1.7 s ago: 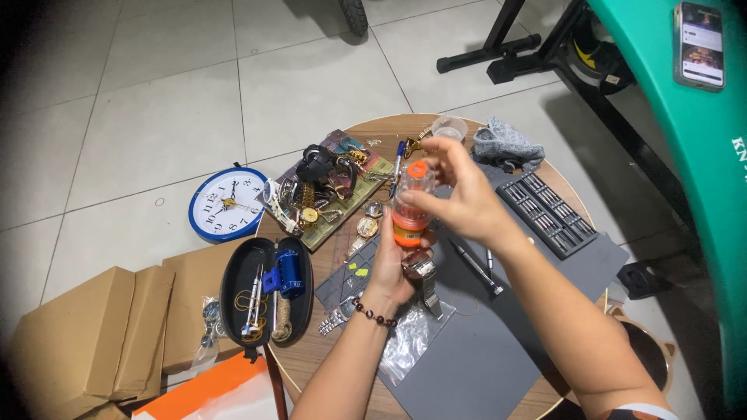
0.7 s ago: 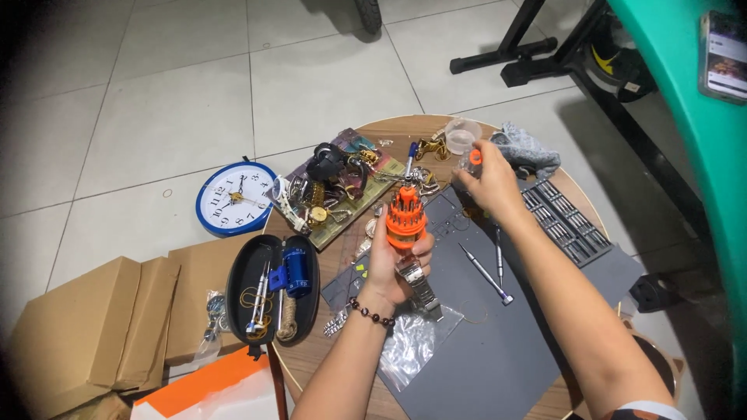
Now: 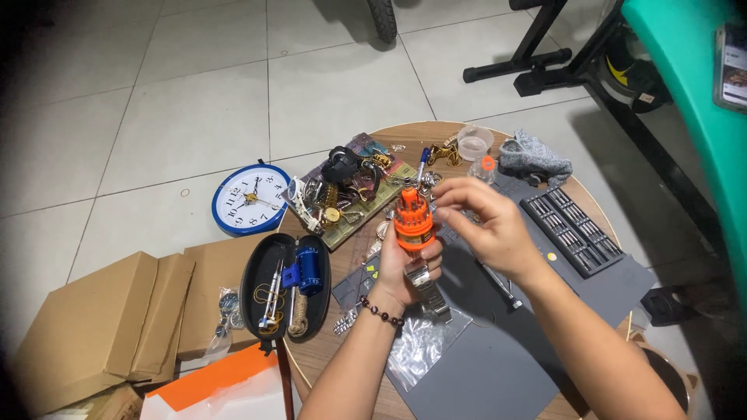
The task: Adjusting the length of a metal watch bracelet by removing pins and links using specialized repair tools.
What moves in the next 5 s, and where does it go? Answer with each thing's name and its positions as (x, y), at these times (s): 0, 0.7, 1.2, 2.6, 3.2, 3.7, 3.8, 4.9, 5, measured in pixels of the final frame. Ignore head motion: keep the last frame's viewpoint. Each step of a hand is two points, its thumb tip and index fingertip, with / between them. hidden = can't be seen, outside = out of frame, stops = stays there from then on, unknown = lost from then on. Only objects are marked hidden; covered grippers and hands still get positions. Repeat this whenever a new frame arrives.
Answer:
orange screwdriver bit holder: (414, 224) (426, 214) (427, 211) (433, 214) (433, 217) (426, 221) (426, 221) (429, 228) (430, 228)
clear plastic cover with orange tip: (483, 171) (483, 171) (483, 171) (483, 171) (483, 171) (484, 174) (484, 174) (447, 194) (449, 194)
silver metal bracelet watch: (423, 281) (433, 269) (437, 266) (439, 271) (438, 277) (431, 282) (429, 280) (429, 287) (432, 286)
left hand: (397, 211)/(440, 223) (401, 207)/(439, 204) (412, 209)/(426, 196) (411, 210)/(437, 205) (408, 210)/(445, 216) (398, 209)/(440, 219) (398, 210)/(440, 221) (405, 201)/(443, 217) (410, 204)/(444, 218)
right hand: (440, 210)/(437, 206) (440, 214)/(441, 211) (452, 204)/(451, 204) (459, 200)/(453, 202) (514, 167)/(516, 165) (480, 171)/(504, 160) (469, 180)/(499, 159) (430, 205)/(433, 191) (433, 201)/(436, 190)

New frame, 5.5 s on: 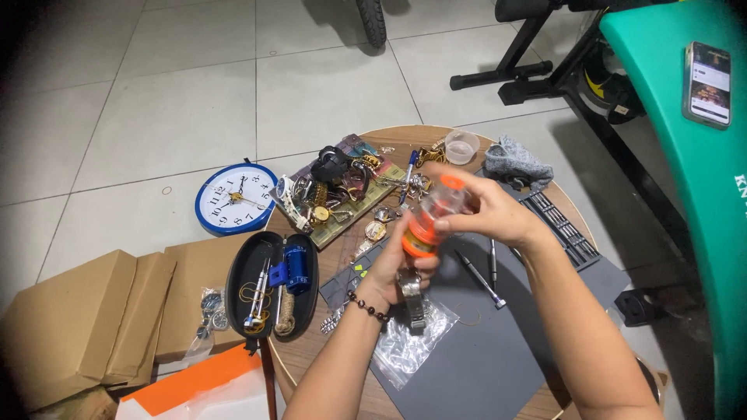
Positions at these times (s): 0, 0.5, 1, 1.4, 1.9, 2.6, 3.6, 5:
orange screwdriver bit holder: (421, 236) (431, 235) (434, 232) (415, 123) (397, 135) (409, 135) stops
clear plastic cover with orange tip: (442, 199) (447, 199) (450, 197) (439, 102) (402, 116) (411, 113) stops
silver metal bracelet watch: (411, 295) (423, 296) (431, 295) (427, 277) (427, 264) (433, 234) stops
left hand: (403, 210)/(441, 238) (405, 211)/(451, 238) (404, 209)/(454, 225) (418, 229)/(424, 240) (415, 226)/(426, 237) (435, 223)/(433, 217) (419, 224)/(434, 214) (421, 228)/(434, 221)
right hand: (433, 230)/(426, 173) (436, 226)/(434, 203) (421, 243)/(423, 224) (407, 115)/(412, 121) (381, 137)/(405, 133) (473, 218)/(466, 196) (462, 218)/(460, 199) (471, 216)/(463, 209)

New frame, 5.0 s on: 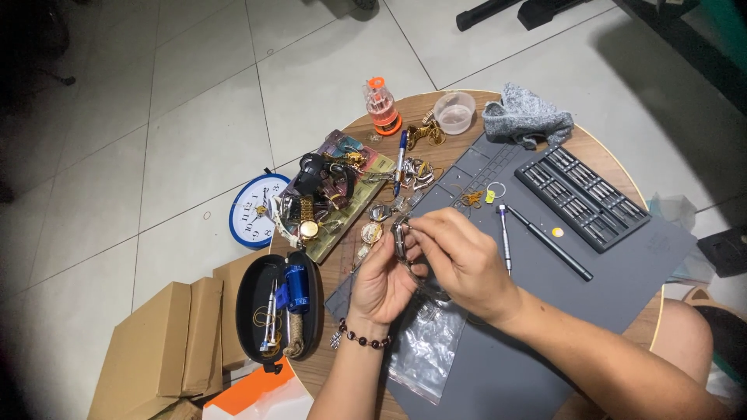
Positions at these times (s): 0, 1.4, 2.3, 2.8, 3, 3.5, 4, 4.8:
right hand: (419, 229)/(409, 223) (408, 241)/(399, 240) (404, 246)/(397, 248) (417, 235)/(409, 235) (421, 234)/(413, 235) (425, 235)/(415, 236) (422, 241)/(412, 242) (416, 244)/(405, 251)

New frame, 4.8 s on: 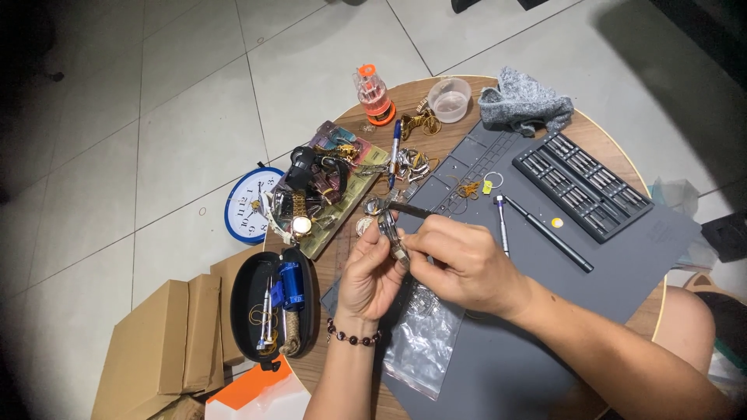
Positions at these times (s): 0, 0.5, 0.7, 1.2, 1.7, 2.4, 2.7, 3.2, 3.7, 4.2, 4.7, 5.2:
silver metal bracelet watch: (392, 231) (390, 233) (380, 230) (443, 228) (400, 252) (397, 249) (408, 246) (411, 248) (414, 255) (411, 255) (410, 250) (413, 246)
left hand: (387, 240)/(394, 213) (382, 242)/(391, 214) (373, 243)/(374, 216) (411, 236)/(406, 235) (368, 231)/(380, 238) (366, 229)/(389, 211) (386, 232)/(406, 212) (385, 242)/(403, 215) (392, 246)/(407, 217) (390, 246)/(406, 217) (389, 243)/(402, 214) (389, 239)/(400, 212)
right hand: (409, 242)/(397, 250) (406, 248)/(393, 253) (419, 222)/(415, 216) (429, 191)/(420, 192) (393, 176)/(388, 173) (412, 219)/(405, 210) (412, 215)/(405, 213) (405, 227)/(406, 229) (401, 239)/(413, 258) (404, 237)/(412, 247) (407, 233)/(412, 236) (410, 227)/(410, 226)

